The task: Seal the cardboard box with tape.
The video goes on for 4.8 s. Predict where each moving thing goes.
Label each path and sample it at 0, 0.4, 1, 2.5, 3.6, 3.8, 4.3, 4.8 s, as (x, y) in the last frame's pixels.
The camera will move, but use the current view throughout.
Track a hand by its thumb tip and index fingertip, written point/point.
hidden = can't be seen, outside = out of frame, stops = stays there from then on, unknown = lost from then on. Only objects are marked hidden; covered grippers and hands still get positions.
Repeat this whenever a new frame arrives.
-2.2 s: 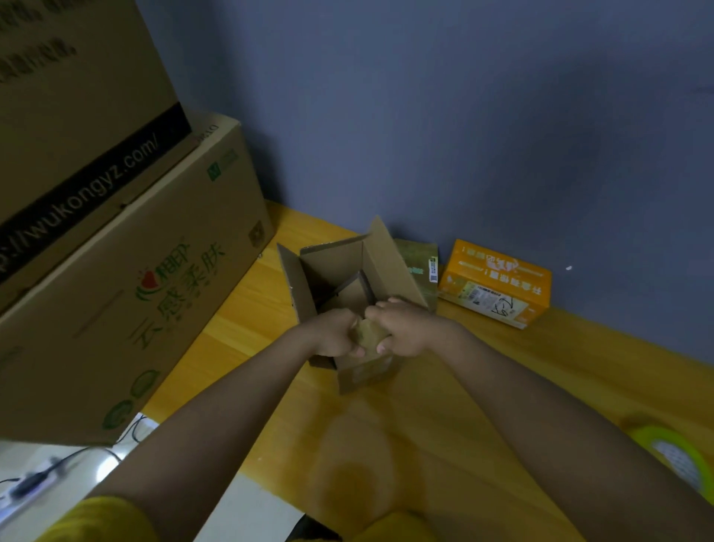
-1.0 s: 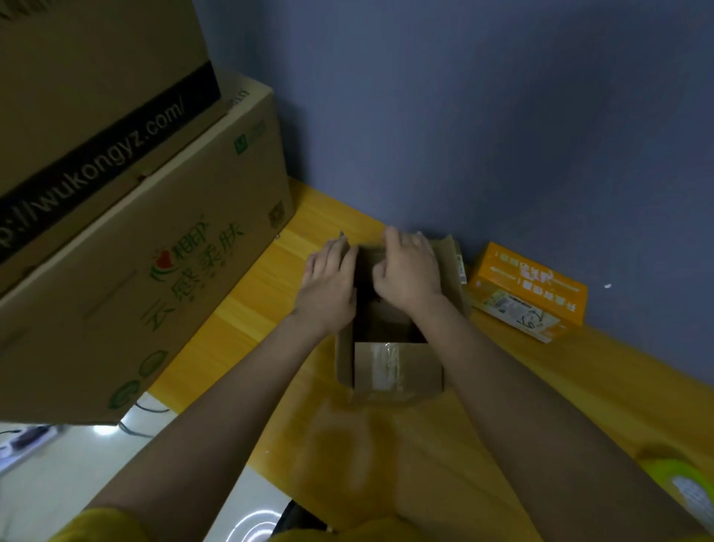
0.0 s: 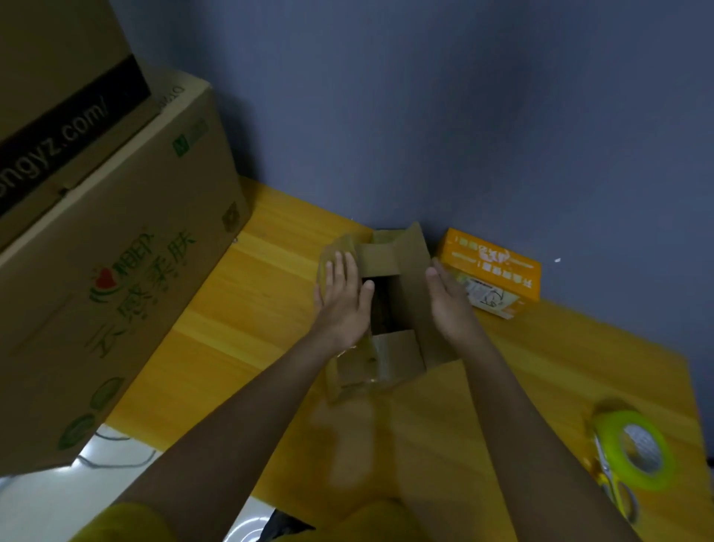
brown cardboard shipping box: (385, 313) (359, 320) (366, 321) stops
yellow roll of packing tape: (634, 448) (634, 448) (634, 448) (657, 440) (679, 439) (665, 422) (534, 375) (485, 337)
yellow-handled scissors: (611, 481) (611, 481) (611, 481) (569, 482) (556, 466) stops
left hand: (367, 282)/(346, 255) (353, 287)/(350, 272) (387, 297)/(376, 262) (568, 471)/(547, 468) (658, 381)/(663, 385) (634, 331)/(642, 336) (458, 251)/(453, 261) (355, 219)/(354, 178)
right hand: (427, 269)/(431, 256) (367, 319)/(370, 284) (452, 338)/(461, 311) (632, 462)/(635, 444) (702, 408)/(702, 409) (679, 392)/(692, 391) (526, 314)/(520, 310) (473, 269)/(471, 304)

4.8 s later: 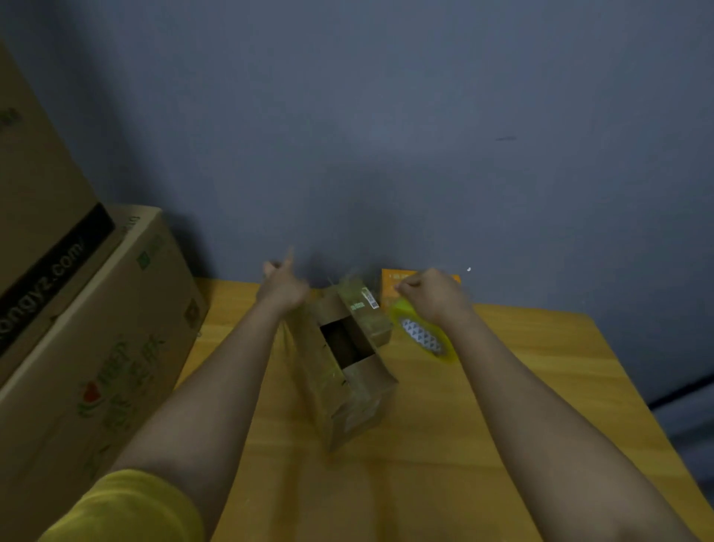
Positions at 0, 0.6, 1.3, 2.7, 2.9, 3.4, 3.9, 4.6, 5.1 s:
brown cardboard shipping box: (339, 363) (341, 366) (322, 394) (319, 397) (320, 396) (317, 399) (312, 397) (323, 395) (324, 396)
yellow roll of packing tape: (425, 331) (433, 314) (350, 365) (296, 366) (296, 365) (298, 362) (300, 362) (315, 361) (333, 365)
left hand: (304, 276)/(294, 248) (334, 353)/(333, 323) (293, 377)/(299, 358) (248, 360)/(247, 362) (252, 364)/(253, 366) (246, 355)/(252, 353) (267, 344)/(273, 328) (272, 351)/(279, 336) (277, 352)/(280, 335)
right hand: (399, 285)/(405, 309) (402, 276)/(405, 289) (311, 333)/(315, 335) (277, 348)/(299, 334) (276, 349)/(297, 337) (285, 347)/(295, 335) (289, 339)/(300, 334) (316, 330)/(337, 351) (331, 330)/(353, 349)

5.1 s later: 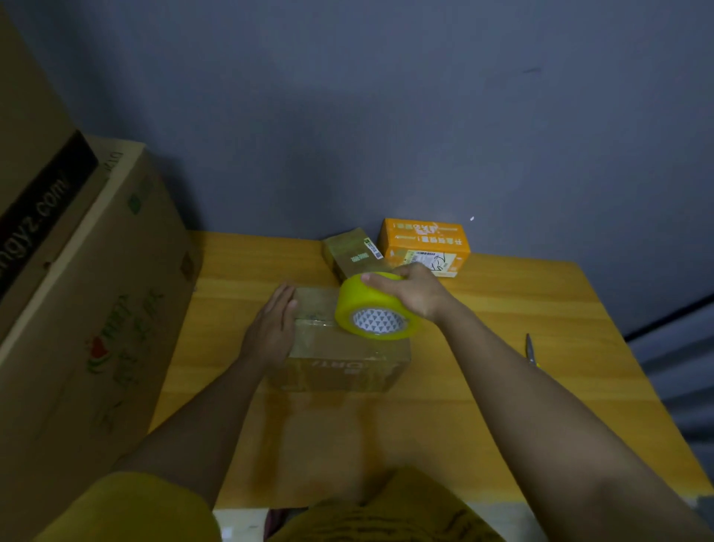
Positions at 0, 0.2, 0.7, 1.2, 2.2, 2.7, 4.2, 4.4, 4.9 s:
brown cardboard shipping box: (338, 344) (338, 340) (345, 338) (348, 333) (341, 333) (342, 322) (359, 308) (371, 308) (371, 308)
yellow roll of packing tape: (378, 307) (417, 314) (445, 330) (432, 336) (431, 341) (434, 350) (438, 357) (438, 357) (432, 358)
yellow-handled scissors: (531, 353) (531, 353) (531, 353) (531, 353) (531, 353) (531, 353) (470, 319) (466, 321) (452, 314)
left hand: (294, 302)/(293, 285) (295, 302)/(292, 285) (301, 304)/(293, 283) (313, 309)/(291, 284) (338, 319)/(288, 275) (398, 303)/(384, 279) (412, 308)/(382, 284) (415, 327)/(407, 354) (424, 352)/(428, 359)
right hand: (360, 275)/(380, 295) (375, 279)/(415, 288) (397, 307)/(438, 306) (396, 318)/(434, 328) (420, 305)/(425, 325) (434, 322)/(454, 345) (456, 322)/(478, 331) (462, 323)/(465, 321) (453, 333)/(434, 302)

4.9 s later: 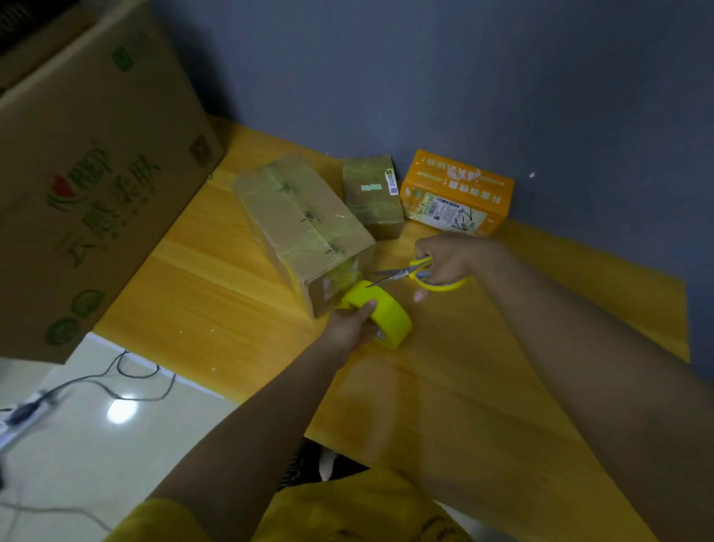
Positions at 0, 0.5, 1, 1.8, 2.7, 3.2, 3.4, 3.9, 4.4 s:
brown cardboard shipping box: (305, 232) (305, 232) (305, 232) (305, 232) (312, 226) (295, 224) (290, 220) (290, 225) (292, 236)
yellow roll of packing tape: (377, 313) (380, 326) (380, 324) (440, 328) (527, 361) stops
yellow-handled scissors: (415, 272) (415, 270) (414, 274) (430, 314) stops
left hand: (375, 304)/(376, 312) (381, 318)/(376, 323) (379, 316)/(375, 324) (434, 318)/(440, 327) (347, 215)/(351, 197) (340, 221)/(342, 197) (339, 221)/(340, 195) (338, 222)/(341, 196) (437, 283)/(461, 258)
right hand: (411, 295)/(416, 257) (410, 296)/(429, 270) (407, 300)/(419, 268) (445, 333)/(455, 309) (357, 267)/(354, 270) (343, 301)/(362, 293) (347, 265)/(373, 255) (338, 269)/(353, 269) (478, 374)/(518, 353)

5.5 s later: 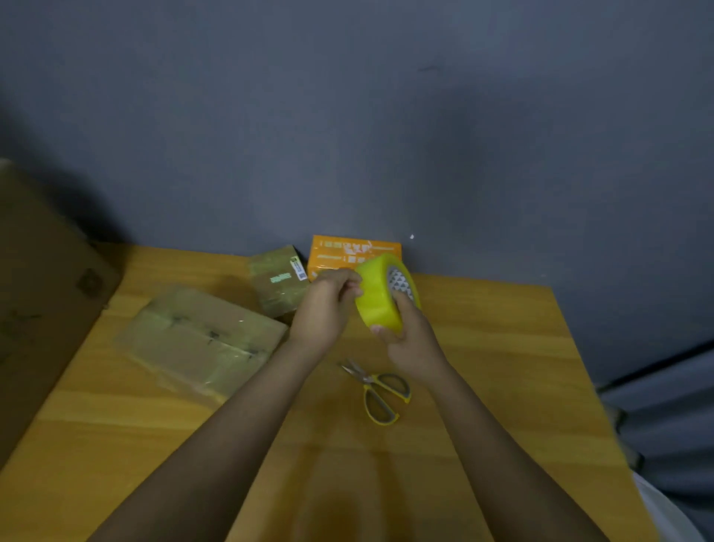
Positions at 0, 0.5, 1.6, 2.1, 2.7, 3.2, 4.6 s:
brown cardboard shipping box: (203, 344) (203, 344) (203, 344) (203, 344) (174, 407) (144, 443) (196, 401)
yellow roll of packing tape: (387, 294) (272, 276) (264, 352) (273, 375) (261, 309) (302, 327) (286, 452)
left hand: (356, 290)/(358, 281) (227, 254)/(227, 258) (217, 227)/(210, 235) (235, 295)/(234, 301) (173, 331)/(178, 338) (200, 216)/(196, 230) (220, 335)/(217, 349)
right hand: (371, 325)/(379, 299) (238, 302)/(271, 269) (222, 291)/(272, 290) (228, 315)/(270, 316) (213, 308)/(253, 281) (287, 277)/(296, 277) (267, 391)/(299, 406)

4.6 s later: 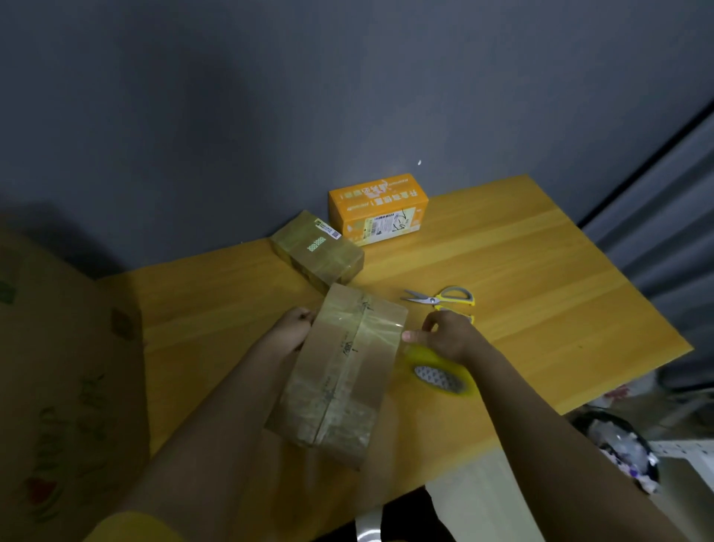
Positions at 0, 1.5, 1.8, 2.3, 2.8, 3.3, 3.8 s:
brown cardboard shipping box: (339, 371) (289, 387) (279, 402) (289, 393) (301, 386) (301, 390) (320, 374)
yellow roll of packing tape: (438, 372) (310, 300) (256, 324) (388, 333) (384, 352) (381, 335) (316, 300)
left hand: (315, 311)/(320, 323) (278, 340)/(248, 290) (265, 375)/(234, 323) (278, 372)/(250, 318) (294, 350)/(264, 321) (292, 333)/(236, 320) (268, 343)/(236, 344)
right hand: (399, 334)/(424, 336) (266, 292)/(281, 279) (211, 315)/(248, 299) (336, 324)/(378, 316) (338, 335)/(364, 323) (351, 319)/(368, 315) (261, 289)/(286, 282)

